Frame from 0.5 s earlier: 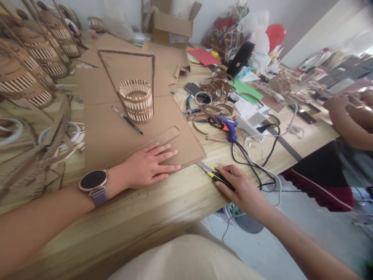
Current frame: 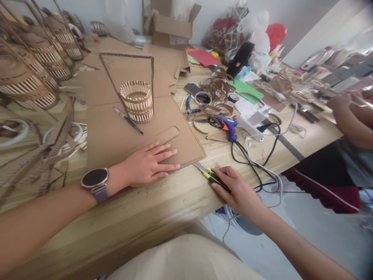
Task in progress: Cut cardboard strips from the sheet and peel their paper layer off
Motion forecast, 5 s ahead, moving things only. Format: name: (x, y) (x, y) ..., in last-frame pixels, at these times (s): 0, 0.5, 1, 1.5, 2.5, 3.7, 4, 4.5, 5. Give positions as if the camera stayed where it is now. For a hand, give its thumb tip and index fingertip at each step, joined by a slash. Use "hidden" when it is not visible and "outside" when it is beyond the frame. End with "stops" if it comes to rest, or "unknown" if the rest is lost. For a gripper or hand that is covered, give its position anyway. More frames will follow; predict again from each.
yellow and black utility knife: (212, 176) (212, 168) (207, 170) (203, 169) (212, 165) (199, 173) (198, 169) (198, 167) (195, 173)
left hand: (167, 175)/(179, 168) (172, 167)/(181, 161) (172, 167)/(182, 160) (172, 173)/(180, 160) (159, 186)/(168, 165) (164, 175)/(172, 162) (160, 171)/(170, 160) (157, 167)/(168, 159) (157, 165)/(168, 158)
right hand: (213, 183)/(207, 173) (212, 172)/(206, 163) (209, 176)/(202, 167) (203, 173)/(198, 164) (212, 170)/(206, 163) (198, 177)/(192, 168) (197, 173)/(192, 165) (197, 172)/(190, 159) (195, 177)/(188, 166)

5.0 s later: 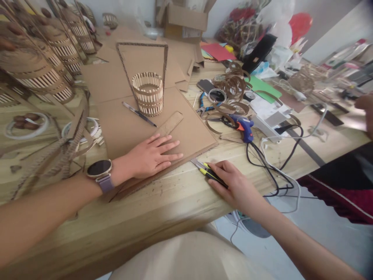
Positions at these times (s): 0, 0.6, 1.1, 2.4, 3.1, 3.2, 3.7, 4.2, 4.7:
yellow and black utility knife: (210, 173) (199, 177) (199, 176) (188, 182) (176, 189) (176, 191) (171, 192) (172, 199) (165, 200)
left hand: (170, 163)/(181, 157) (169, 164)/(181, 155) (155, 168)/(168, 160) unknown
right hand: (210, 177)/(202, 165) (199, 183)/(195, 167) (198, 181)/(193, 166) (187, 189)/(186, 176) (176, 196)/(175, 181) (175, 197)/(174, 182) (171, 200)/(167, 184) (172, 205)/(168, 190) (167, 207)/(163, 192)

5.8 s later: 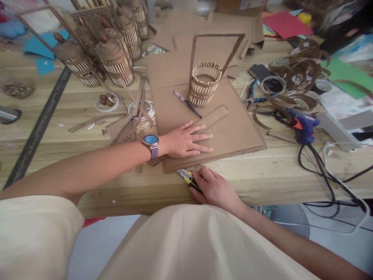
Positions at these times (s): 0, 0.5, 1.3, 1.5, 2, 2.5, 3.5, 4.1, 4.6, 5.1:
yellow and black utility knife: (191, 181) (187, 182) (188, 182) (190, 183) (188, 181) (187, 179) (197, 190) stops
narrow cardboard strip: hidden hidden hidden hidden hidden hidden (215, 156) (215, 155) (212, 163) (212, 165)
left hand: (198, 153)/(211, 151) (197, 153)/(211, 152) (198, 154)/(211, 152) (197, 154)/(211, 152) (198, 154)/(212, 153) (198, 154)/(211, 153) (192, 161)/(206, 149) (194, 160)/(200, 151) (200, 167)/(196, 165) (190, 171)/(189, 176)
right hand: (193, 187)/(192, 175) (190, 187)/(188, 177) (193, 186)/(190, 176) (194, 185)/(190, 176) (193, 186)/(190, 177) (191, 184)/(189, 176) (230, 170)/(222, 164) (222, 163)/(217, 160) (225, 167)/(218, 164) (245, 160)/(240, 156)

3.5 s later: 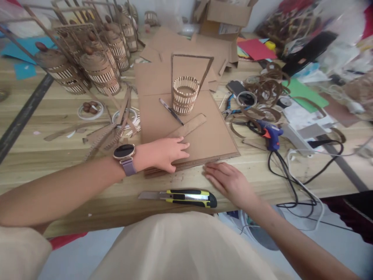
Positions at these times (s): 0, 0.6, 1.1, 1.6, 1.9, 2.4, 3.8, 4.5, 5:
narrow cardboard strip: (195, 163) (195, 163) (192, 170) (192, 172) (195, 175) (190, 158) (168, 119) (163, 128) (163, 130)
left hand: (174, 168)/(187, 157) (176, 167)/(182, 159) (181, 175)/(177, 172) (171, 179)/(170, 183) (172, 188)/(171, 190) unknown
right hand: (208, 177)/(202, 171) (201, 169)/(197, 167) (204, 173)/(198, 171) (222, 167)/(218, 163) (229, 165)/(226, 161) (247, 166)/(246, 167) (180, 160)/(181, 162) (173, 157)/(172, 158) (176, 162)/(170, 162)

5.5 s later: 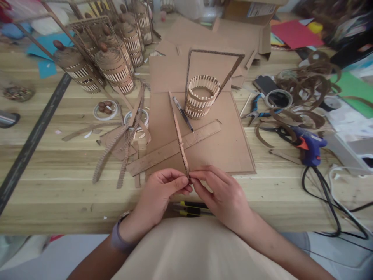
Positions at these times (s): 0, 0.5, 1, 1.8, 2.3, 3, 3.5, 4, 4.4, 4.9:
narrow cardboard strip: (180, 140) (175, 140) (181, 139) (178, 141) (177, 142) (175, 142) (174, 144) (169, 145) (168, 145) (173, 144)
left hand: (191, 177)/(187, 181) (187, 179)/(187, 183) (184, 178)/(183, 183) (183, 182)/(183, 187) (181, 182)/(184, 188) (179, 183)/(182, 187) (174, 187)/(177, 190) (174, 186)/(177, 190) (173, 189)/(176, 193) (170, 188)/(173, 195)
right hand: (195, 179)/(189, 179) (191, 175)/(188, 180) (193, 179)/(185, 180) (193, 182)/(187, 185) (191, 182)/(188, 186) (190, 178)/(189, 187) (181, 184)/(182, 191) (184, 181)/(182, 188) (179, 184)/(177, 189) (178, 186)/(176, 190)

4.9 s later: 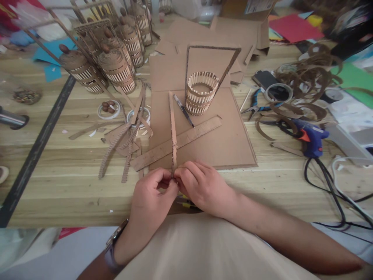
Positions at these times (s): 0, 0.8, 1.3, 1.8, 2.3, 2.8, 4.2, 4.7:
narrow cardboard strip: (174, 138) (172, 138) (172, 137) (172, 139) (173, 139) (176, 139) (165, 143) (170, 142)

